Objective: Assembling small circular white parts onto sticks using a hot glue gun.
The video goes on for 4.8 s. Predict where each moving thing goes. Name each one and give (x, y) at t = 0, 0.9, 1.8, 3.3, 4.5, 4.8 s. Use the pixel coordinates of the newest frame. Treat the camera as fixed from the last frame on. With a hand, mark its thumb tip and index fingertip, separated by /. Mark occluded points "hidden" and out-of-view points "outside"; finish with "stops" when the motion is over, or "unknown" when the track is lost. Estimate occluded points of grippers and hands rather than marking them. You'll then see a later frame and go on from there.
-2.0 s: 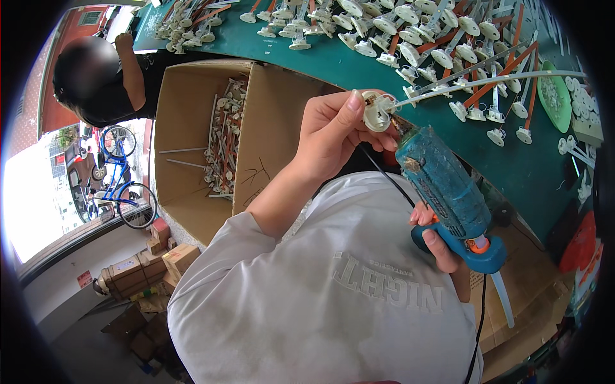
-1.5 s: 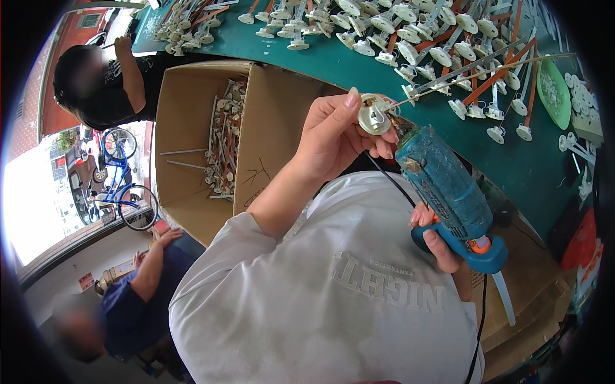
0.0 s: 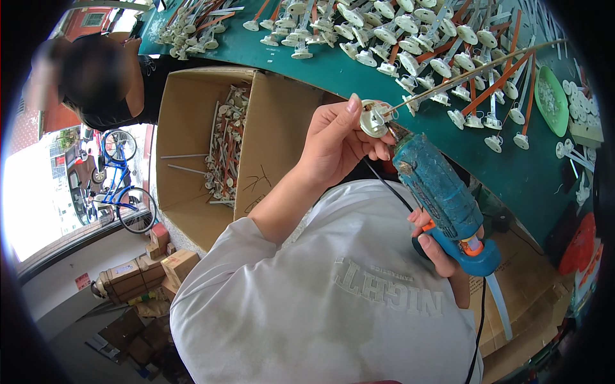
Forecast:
teal hot glue gun: (442, 197) (546, 185) (544, 173) (546, 169) (546, 168) (544, 174)
white LED strip with round base: (454, 81) outside outside hidden hidden hidden
left hand: (342, 93)/(386, 111) (280, 37)/(274, 32) (275, 22)/(256, 25) (278, 32)/(262, 28) (247, 27)/(246, 27) (251, 29)/(249, 28)
right hand: (425, 234)/(440, 212) (534, 195)/(540, 175) (539, 180)/(538, 167) (545, 174)/(543, 161) (546, 177)/(544, 165) (544, 180)/(543, 168)

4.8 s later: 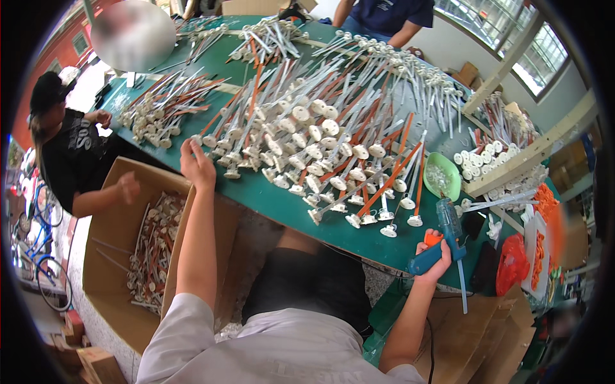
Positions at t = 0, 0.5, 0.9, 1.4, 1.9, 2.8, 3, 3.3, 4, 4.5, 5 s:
teal hot glue gun: (446, 236) (447, 239) (446, 236) (447, 235) (446, 230) (452, 233) (451, 230) (449, 229) (446, 228) (446, 230) (439, 263)
orange-backed LED strip with round base: hidden hidden hidden hidden hidden hidden hidden hidden (180, 102) (168, 86) (240, 191)
left hand: (196, 141)/(194, 139) (189, 143)/(188, 140) (190, 151)/(190, 147) (192, 148)/(192, 145) (194, 140)/(192, 140) (203, 133)/(196, 131) (163, 121)/(157, 114) (161, 120)/(162, 114) (172, 116)/(174, 113) (162, 105)/(164, 103) (301, 213)/(298, 210)
right hand: (447, 241)/(444, 233) (447, 243)/(442, 235) (447, 245)/(443, 237) (445, 244)/(442, 236) (441, 238)/(440, 230) (451, 241)/(446, 230) (449, 236)/(444, 227) (452, 237)/(445, 228) (448, 235)/(442, 226) (448, 235)/(442, 227) (431, 272)/(431, 257)

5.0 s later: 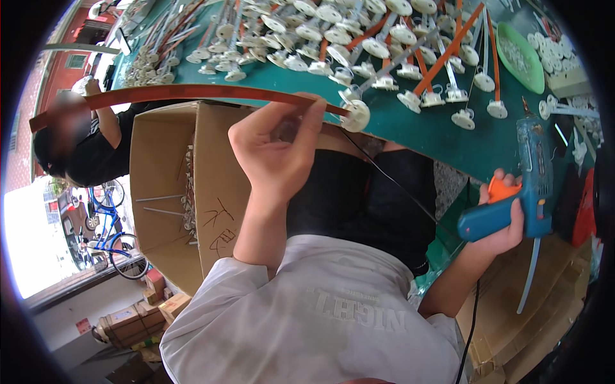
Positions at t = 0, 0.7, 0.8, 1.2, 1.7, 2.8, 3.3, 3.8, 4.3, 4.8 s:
teal hot glue gun: (529, 187) (424, 200) (419, 196) (416, 195) (420, 196) (416, 195) (418, 197) (420, 203) stops
orange-backed LED strip with round base: (216, 92) (357, 76) (360, 77) (368, 82) (370, 86) (372, 78) (365, 75) (273, 62) (284, 120) (364, 61)
left hand: (320, 100)/(315, 96) (379, 112)/(375, 105) (379, 111)/(375, 104) (381, 111)/(378, 106) (381, 112)/(381, 106) (381, 113)/(379, 105) (380, 115)/(378, 108) (377, 108)/(375, 104) (381, 109)/(391, 101) (380, 110)/(383, 99)
right hand: (518, 198)/(519, 174) (401, 225)/(412, 207) (397, 221)/(409, 206) (397, 216)/(409, 205) (403, 213)/(410, 207) (400, 215)/(407, 209) (398, 218)/(413, 210) (401, 225)/(413, 215) stops

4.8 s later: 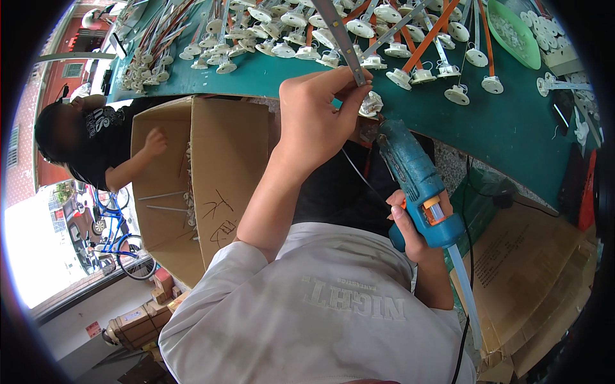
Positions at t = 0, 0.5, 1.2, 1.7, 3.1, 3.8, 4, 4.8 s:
teal hot glue gun: (416, 182) (409, 172) (409, 170) (410, 171) (409, 167) (546, 141) (538, 130) (537, 130)
orange-backed LED strip with round base: (343, 40) (353, 43) (358, 50) (359, 50) (362, 38) outside outside outside
left hand: (364, 87)/(366, 75) (368, 85)/(367, 77) (366, 86)/(366, 72) (366, 85)/(367, 73) (365, 88)/(368, 78) (284, 23)/(288, 9) outside outside
right hand: (398, 205)/(410, 196) (392, 195)/(405, 187) (389, 193)/(404, 186) (395, 192)/(405, 181) (396, 193)/(413, 180) (545, 153)/(540, 134) (541, 137)/(533, 122) (539, 136)/(532, 124)

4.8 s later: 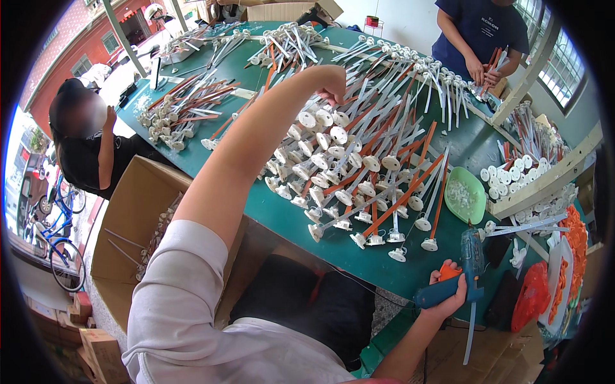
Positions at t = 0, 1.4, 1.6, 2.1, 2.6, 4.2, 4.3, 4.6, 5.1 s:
teal hot glue gun: (466, 271) (472, 267) (471, 266) (472, 266) (466, 284) (339, 318) stops
orange-backed LED strip with round base: hidden hidden hidden (179, 95) (199, 134) (335, 249) (335, 249) (335, 249) (337, 241)
left hand: (343, 104)/(340, 100) (174, 124)/(175, 112) (177, 122)/(182, 109) (175, 112)/(175, 106) (174, 184)/(180, 175) (276, 276)/(280, 245) (276, 276)/(280, 244) (274, 274)/(280, 245) (268, 264)/(279, 240)
right hand: (466, 275)/(463, 267) (474, 267)/(467, 260) (474, 266)/(466, 261) (472, 265)/(466, 258) (462, 284)/(458, 274) (320, 346)/(322, 332) (320, 346)/(322, 332) (321, 344)/(327, 326) (316, 347)/(320, 333)

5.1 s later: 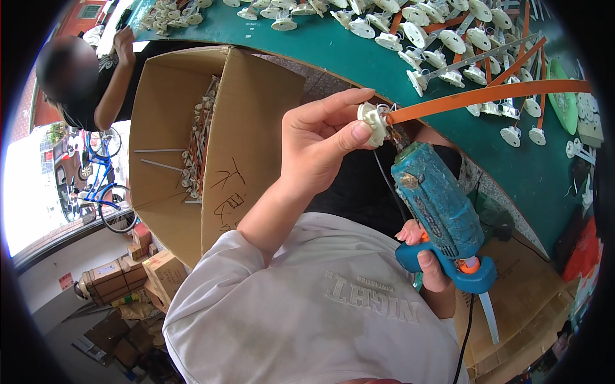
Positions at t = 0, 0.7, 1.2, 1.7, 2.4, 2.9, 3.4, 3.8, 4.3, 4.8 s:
teal hot glue gun: (442, 211) (445, 214) (444, 215) (441, 216) (441, 214) (438, 217) (433, 218) (433, 211) (413, 219) (564, 211)
orange-backed LED strip with round base: (469, 97) (442, 69) (458, 78) (459, 85) (463, 89) (466, 91) (462, 74) (467, 81) (470, 71) outside
left hand: (360, 127)/(370, 90) (336, 95)/(384, 104) (339, 91)/(391, 110) (342, 92)/(394, 113) (347, 97)/(395, 113) (344, 96)/(391, 108) (342, 99)/(382, 95) (361, 126)/(368, 97) (366, 119)/(364, 89) (238, 52)/(256, 31)
right hand: (412, 252)/(421, 234) (419, 261)/(430, 230) (422, 264)/(435, 228) (416, 260)/(420, 240) (416, 253)/(419, 241) (416, 259)/(418, 243) (413, 259)/(414, 239) (408, 245)/(415, 234) (404, 256)/(419, 233) (558, 232)/(560, 203)

